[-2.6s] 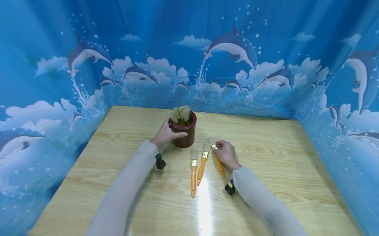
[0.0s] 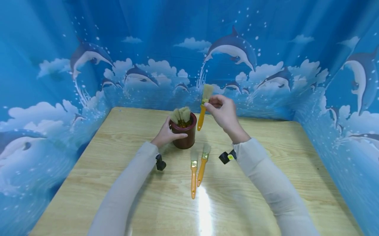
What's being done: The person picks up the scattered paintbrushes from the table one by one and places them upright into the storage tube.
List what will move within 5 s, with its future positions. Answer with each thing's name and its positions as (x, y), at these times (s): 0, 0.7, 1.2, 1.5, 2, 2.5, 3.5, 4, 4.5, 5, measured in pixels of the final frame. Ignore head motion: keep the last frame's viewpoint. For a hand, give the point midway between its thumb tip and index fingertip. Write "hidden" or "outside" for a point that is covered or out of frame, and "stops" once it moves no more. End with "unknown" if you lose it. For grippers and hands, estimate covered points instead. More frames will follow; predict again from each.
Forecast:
orange-handled paintbrush: (204, 108) (187, 108) (183, 120) hidden hidden hidden hidden hidden hidden hidden
orange-handled paintbrush: (203, 165) (203, 165) (203, 165) (203, 165) (203, 165) (203, 164) (211, 163) (217, 155) (215, 137) (209, 122)
right hand: (205, 102) (186, 100) (185, 110) (197, 119) (208, 142) (206, 155) (208, 155) (214, 145) (215, 129) (209, 116)

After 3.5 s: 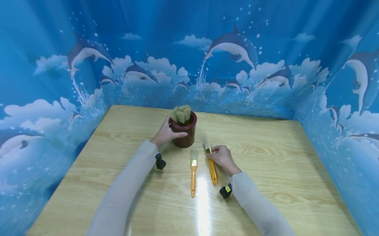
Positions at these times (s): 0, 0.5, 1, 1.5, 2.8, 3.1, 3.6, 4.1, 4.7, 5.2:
orange-handled paintbrush: (211, 163) (217, 154) (215, 136) (209, 121) (183, 117) (184, 120) hidden hidden hidden hidden
right hand: (208, 154) (214, 144) (215, 128) (209, 115) (183, 107) (190, 111) (199, 132) (199, 151) (191, 164) (195, 164)

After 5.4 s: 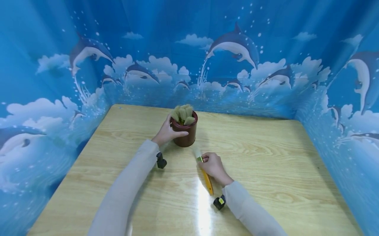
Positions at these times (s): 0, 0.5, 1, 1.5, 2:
orange-handled paintbrush: (204, 170) (212, 159) (212, 142) (204, 125) (195, 109)
right hand: (199, 161) (209, 147) (212, 131) (207, 116) (196, 104)

